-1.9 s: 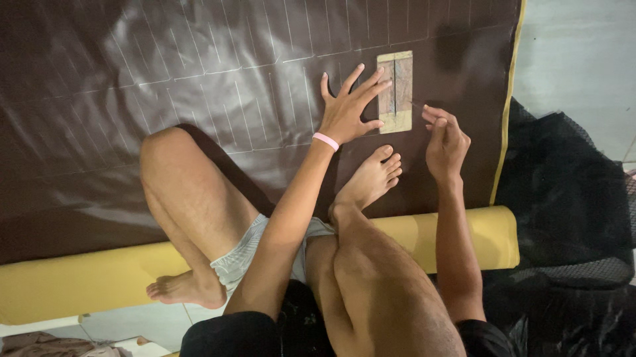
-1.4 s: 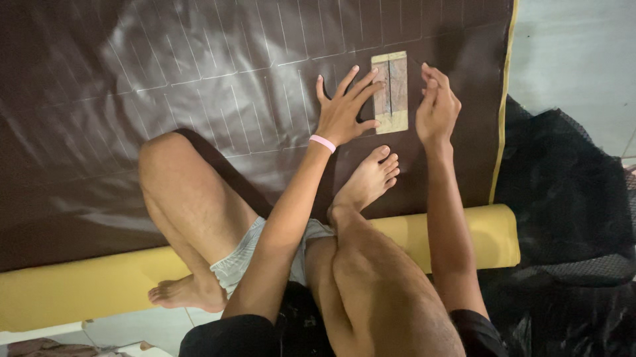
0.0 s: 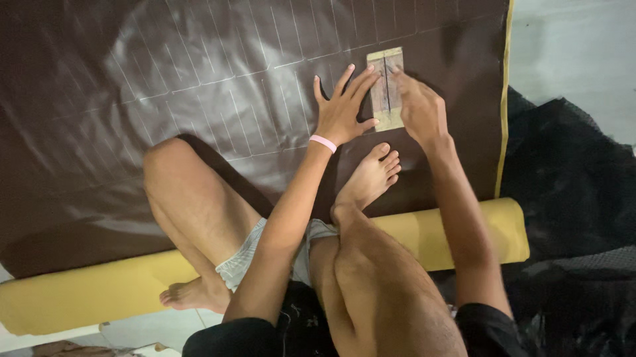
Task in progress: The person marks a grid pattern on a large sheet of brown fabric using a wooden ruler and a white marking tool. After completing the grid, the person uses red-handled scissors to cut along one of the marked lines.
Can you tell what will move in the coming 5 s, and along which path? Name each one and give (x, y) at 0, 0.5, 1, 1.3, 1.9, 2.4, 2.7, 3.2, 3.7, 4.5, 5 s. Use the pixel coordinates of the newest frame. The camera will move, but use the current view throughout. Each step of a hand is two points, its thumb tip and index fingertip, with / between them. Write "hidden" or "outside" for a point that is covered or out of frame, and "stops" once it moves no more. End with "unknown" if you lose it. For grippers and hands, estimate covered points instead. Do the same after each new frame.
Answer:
rectangular wooden ruler template: (388, 89) (421, 82) (426, 76) (426, 77) (425, 77) (427, 77) (426, 77) (427, 75) (429, 76) (466, 64) (466, 65)
thin marking pen: (394, 70) (438, 91) (456, 97) (457, 92) (451, 45) (423, 122) (438, 121) (452, 96) (460, 94) (488, 95) (488, 92)
left hand: (376, 126)/(376, 74) (407, 122)/(413, 65) (413, 117)/(418, 62) (412, 118)/(419, 66) (410, 119)/(425, 77) (411, 117)/(427, 75) (410, 117)/(426, 74) (411, 117)/(425, 70) (413, 116)/(414, 57) (447, 108)/(460, 51) (448, 108)/(463, 56)
right hand: (405, 90)/(396, 79) (463, 101)/(455, 96) (480, 103)/(468, 98) (482, 98)/(470, 95) (459, 62)/(456, 48) (438, 133)/(428, 126) (456, 131)/(443, 124) (470, 106)/(460, 102) (476, 106)/(465, 99) (516, 102)/(503, 98) (518, 98)/(503, 95)

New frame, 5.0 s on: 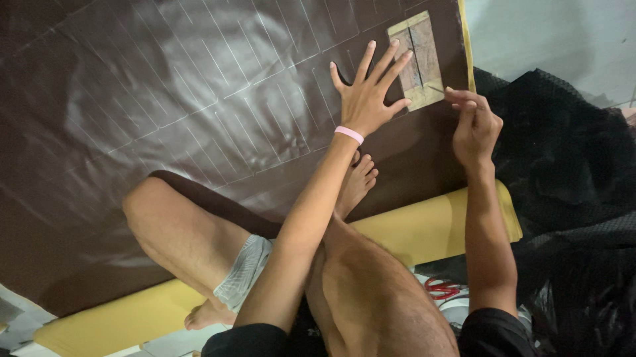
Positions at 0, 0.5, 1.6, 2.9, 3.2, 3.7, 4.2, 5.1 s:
rectangular wooden ruler template: (416, 61) (416, 60) (419, 59) (442, 54) (442, 55) (445, 54) (445, 51) (428, 53)
thin marking pen: (440, 91) (451, 19) (433, 33) (476, 97) (473, 98) (504, 102) (497, 98) hidden
left hand: (408, 108)/(409, 56) (402, 97)/(425, 41) (408, 106)/(406, 41) (431, 100)/(420, 35) (431, 100)/(420, 36) (433, 97)/(422, 35) (433, 95)/(421, 32) (424, 98)/(428, 49)
right hand: (471, 95)/(457, 91) (463, 33)/(454, 23) (449, 57)/(436, 53) (508, 109)/(493, 101) (503, 110)/(488, 103) (536, 129)/(520, 118) (450, 93)/(472, 78) (437, 102)/(453, 84)

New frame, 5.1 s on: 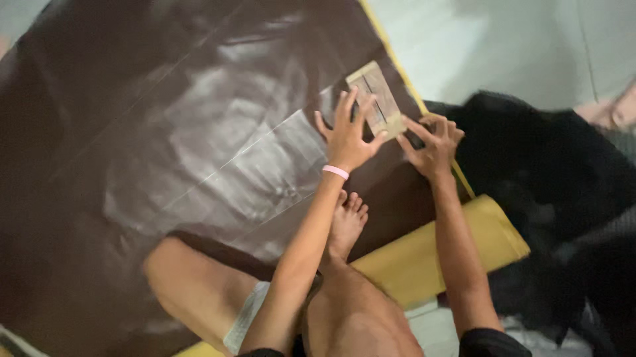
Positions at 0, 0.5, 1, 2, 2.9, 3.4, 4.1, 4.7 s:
rectangular wooden ruler template: (377, 101) (287, 154) (202, 218) (183, 303) (167, 341) outside (135, 338) outside
thin marking pen: hidden hidden hidden (207, 246) (108, 294) (87, 305) (83, 313) (74, 302)
left hand: (384, 137)/(373, 99) (318, 177)/(290, 161) (239, 219)/(214, 223) (203, 296)/(184, 310) outside outside (150, 339)/(118, 341) outside
right hand: (399, 137)/(405, 121) (395, 142)/(391, 133) (356, 180)/(352, 166) (212, 268)/(212, 266) (129, 314)/(122, 312) (104, 325)/(88, 324) (94, 327)/(87, 322) (89, 318)/(84, 313)

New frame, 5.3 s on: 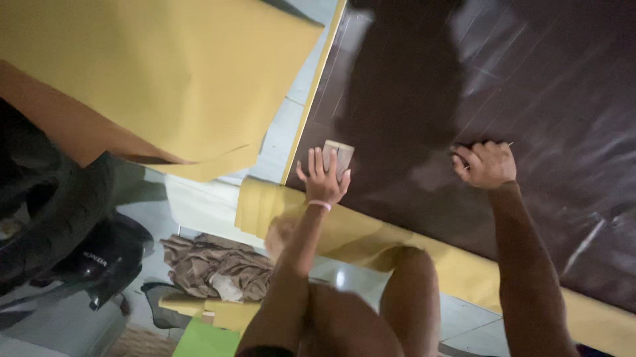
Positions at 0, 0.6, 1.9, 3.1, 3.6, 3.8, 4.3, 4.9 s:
rectangular wooden ruler template: (335, 165) (336, 181) (313, 172) (312, 174) (322, 159) (329, 156) (318, 166) (314, 174)
thin marking pen: (510, 144) hidden hidden hidden hidden (288, 200) (294, 164) (308, 189)
left hand: (348, 174)/(333, 154) (341, 189)/(331, 166) (291, 188)/(297, 164) (294, 191)/(298, 165) (309, 183)/(323, 169) (315, 176)/(324, 163) (303, 181)/(324, 162) (308, 180)/(314, 173)
right hand: (457, 158)/(460, 152) (341, 209)/(356, 193) (306, 199)/(328, 177) (305, 201)/(328, 179) (306, 198)/(300, 187) (293, 205)/(291, 200) (304, 171)/(298, 166) (322, 208)/(320, 195)

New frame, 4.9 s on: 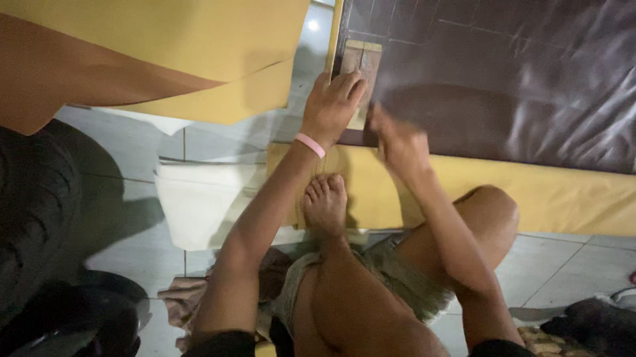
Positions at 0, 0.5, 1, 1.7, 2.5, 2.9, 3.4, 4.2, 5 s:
rectangular wooden ruler template: (360, 84) (358, 85) (357, 84) (394, 91) (395, 91) (395, 90) (395, 90) (396, 91) (441, 82)
thin marking pen: (363, 99) (370, 132) (353, 122) (421, 124) (427, 123) (448, 96) (435, 89) (413, 77) hidden
left hand: (353, 97)/(361, 83) (340, 118)/(361, 82) (343, 120)/(344, 59) (377, 126)/(386, 67) (378, 126)/(390, 70) (381, 125)/(395, 86) (379, 126)/(395, 95) (380, 128)/(389, 73) (414, 101)/(419, 52)
right hand: (381, 128)/(377, 108) (384, 140)/(377, 133) (361, 129)/(354, 119) (446, 132)/(437, 125) (450, 130)/(440, 125) (457, 107)/(452, 97) (419, 121)/(416, 102) (423, 102)/(420, 86) (424, 127)/(456, 93)

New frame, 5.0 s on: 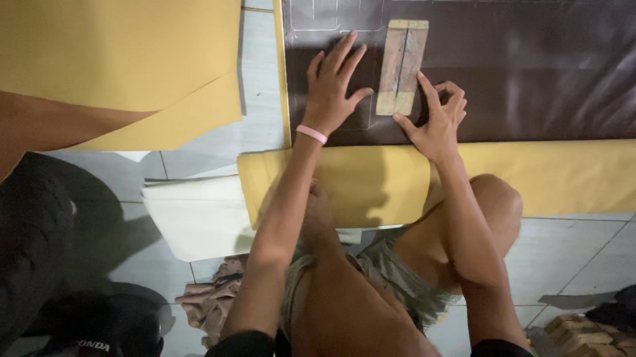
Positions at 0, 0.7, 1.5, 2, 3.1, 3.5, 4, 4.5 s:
thin marking pen: hidden hidden hidden (387, 102) (439, 26) (391, 119) (413, 43) hidden
left hand: (376, 93)/(367, 42) (374, 104)/(381, 57) (381, 73)/(392, 39) (383, 98)/(405, 66) (397, 82)/(403, 68) (383, 94)/(398, 68) (374, 94)/(387, 39) (415, 97)/(422, 78)
right hand: (392, 119)/(421, 77) (391, 113)/(418, 73) (402, 106)/(426, 70) (401, 101)/(391, 95) (450, 48)/(443, 36) (412, 134)/(406, 125) (424, 69)/(417, 63) (580, 147)/(579, 146)

